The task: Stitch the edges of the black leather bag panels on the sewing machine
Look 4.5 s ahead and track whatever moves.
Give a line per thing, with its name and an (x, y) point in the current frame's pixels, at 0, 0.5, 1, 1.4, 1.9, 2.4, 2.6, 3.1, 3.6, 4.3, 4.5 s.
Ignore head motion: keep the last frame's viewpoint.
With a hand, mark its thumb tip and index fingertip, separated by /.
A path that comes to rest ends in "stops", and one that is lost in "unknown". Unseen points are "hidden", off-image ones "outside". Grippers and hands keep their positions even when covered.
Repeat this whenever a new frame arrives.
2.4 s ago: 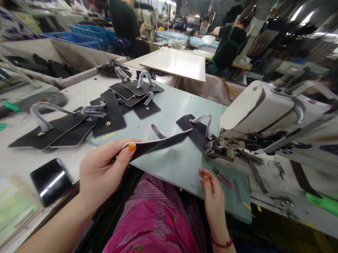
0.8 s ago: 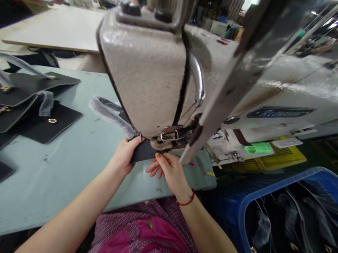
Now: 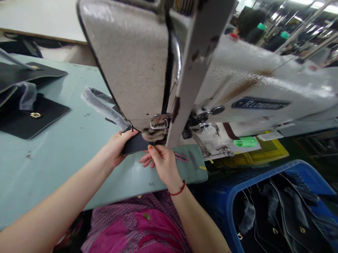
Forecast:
black leather bag panel with wrapped handle: (135, 141) (128, 133) (130, 133) (129, 130) (126, 131) (117, 125) (108, 130) (106, 155) (106, 160) stops
black leather bag panel with wrapped handle: (113, 119) (113, 119) (113, 119) (113, 119) (113, 119) (113, 119) (113, 119) (113, 119) (113, 119) (138, 115) (129, 110)
pink thread snips: (181, 157) (181, 157) (181, 157) (181, 157) (181, 157) (181, 157) (181, 157) (179, 157) (178, 157) (186, 160) (164, 166)
left hand: (141, 133)/(143, 134) (139, 140)/(139, 140) (139, 139)/(139, 139) (138, 138)/(138, 139) (137, 139)/(137, 139) (137, 142)/(137, 145) (138, 147)/(137, 148) (149, 153)/(150, 150) (117, 183)/(133, 169) (142, 122)/(149, 120) (129, 111)/(138, 107)
right hand: (150, 144)/(144, 155) (145, 147)/(141, 159) (146, 144)/(139, 157) (147, 140)/(138, 155) (145, 138)/(135, 152) (146, 141)/(141, 157) (148, 142)/(146, 159) (154, 141)/(158, 158) (180, 159)/(179, 154) (187, 166)/(187, 161) (161, 169)/(163, 162)

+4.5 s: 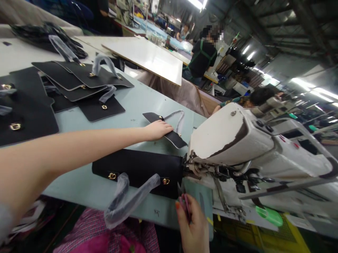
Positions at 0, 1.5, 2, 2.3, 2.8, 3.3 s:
black leather bag panel with wrapped handle: (140, 171) (139, 170) (134, 170) (131, 173) (136, 165) (140, 163)
pink thread snips: (185, 200) (198, 204) stops
left hand: (166, 133)/(173, 132) (130, 220)/(145, 198) (151, 179)/(158, 174) (146, 179)/(155, 175) (155, 174)/(161, 167) unknown
right hand: (181, 202)/(181, 195) (179, 182)/(178, 195) (178, 182)/(173, 197) (178, 182)/(178, 198) (179, 173)/(177, 188) (178, 190)/(168, 200)

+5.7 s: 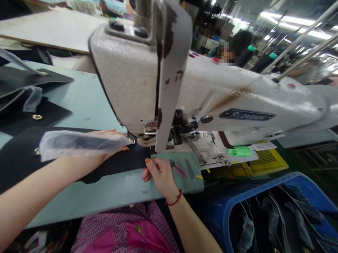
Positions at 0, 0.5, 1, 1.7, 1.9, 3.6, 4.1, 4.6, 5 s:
black leather bag panel with wrapped handle: (79, 156) (87, 148) (110, 152) (105, 151) (104, 152) (108, 176) (112, 180) (115, 195) (117, 198)
right hand: (147, 158)/(144, 175) (147, 148)/(142, 164) (146, 145)/(141, 159) (150, 150)/(145, 166) (151, 164)/(146, 178) (153, 174)/(152, 188) (143, 150)/(133, 150) (141, 151)/(143, 166) (142, 150)/(143, 165)

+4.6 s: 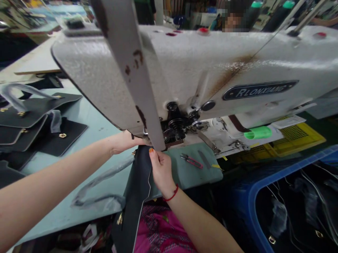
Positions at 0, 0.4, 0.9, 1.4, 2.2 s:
black leather bag panel with wrapped handle: (136, 193) (138, 196) (140, 196) (154, 202) (165, 193)
left hand: (153, 141)/(156, 134) (156, 143)/(160, 134) (153, 143)/(158, 136) (155, 144)/(159, 143) (154, 139)/(157, 139)
right hand: (151, 150)/(156, 164) (152, 149)/(156, 163) (151, 149)/(157, 163) (154, 149)/(162, 162) (155, 148)/(161, 158)

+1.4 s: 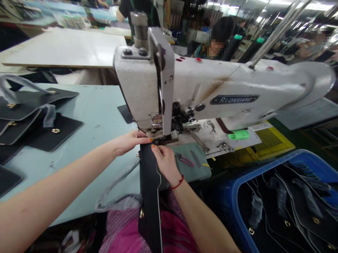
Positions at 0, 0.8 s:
black leather bag panel with wrapped handle: (151, 191) (161, 184)

